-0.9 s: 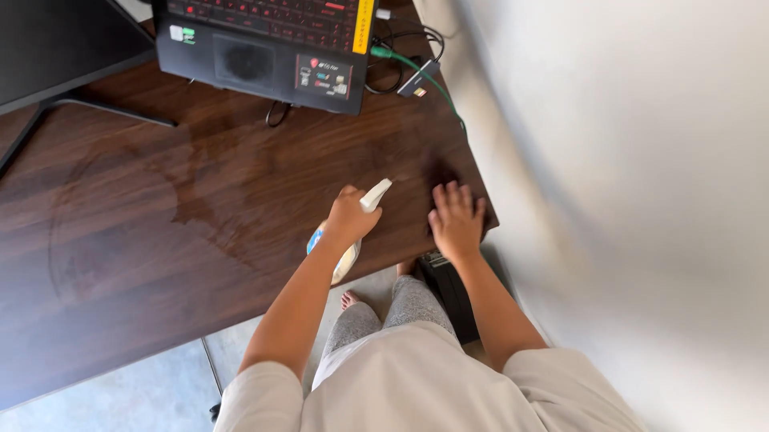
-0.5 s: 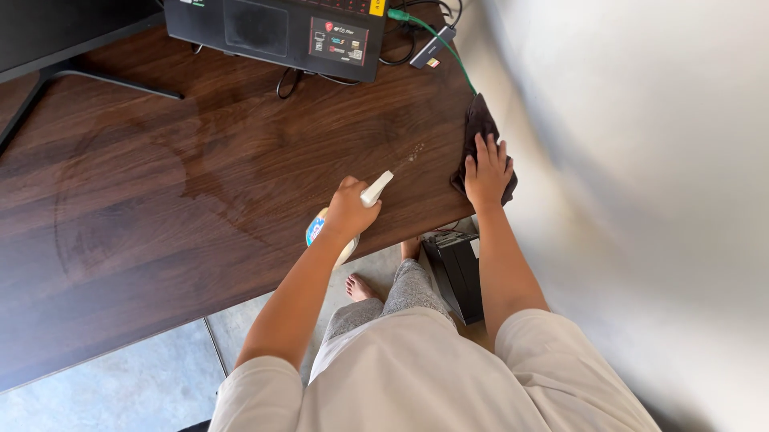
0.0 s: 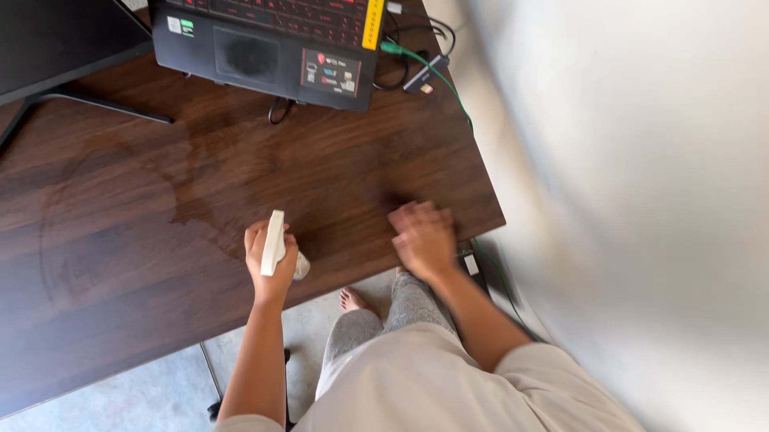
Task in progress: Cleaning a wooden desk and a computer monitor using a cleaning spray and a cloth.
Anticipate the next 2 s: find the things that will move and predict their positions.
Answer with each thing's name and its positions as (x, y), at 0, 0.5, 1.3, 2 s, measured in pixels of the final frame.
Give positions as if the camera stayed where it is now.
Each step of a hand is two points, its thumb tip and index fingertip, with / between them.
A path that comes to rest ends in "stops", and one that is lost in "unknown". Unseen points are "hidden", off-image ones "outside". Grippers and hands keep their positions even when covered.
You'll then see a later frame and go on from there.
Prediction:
dark brown cloth: (406, 216) (359, 178) (447, 183) (479, 179)
right hand: (394, 235)/(392, 210) (360, 204)/(353, 182) (434, 198)/(435, 174) (454, 195)/(468, 172)

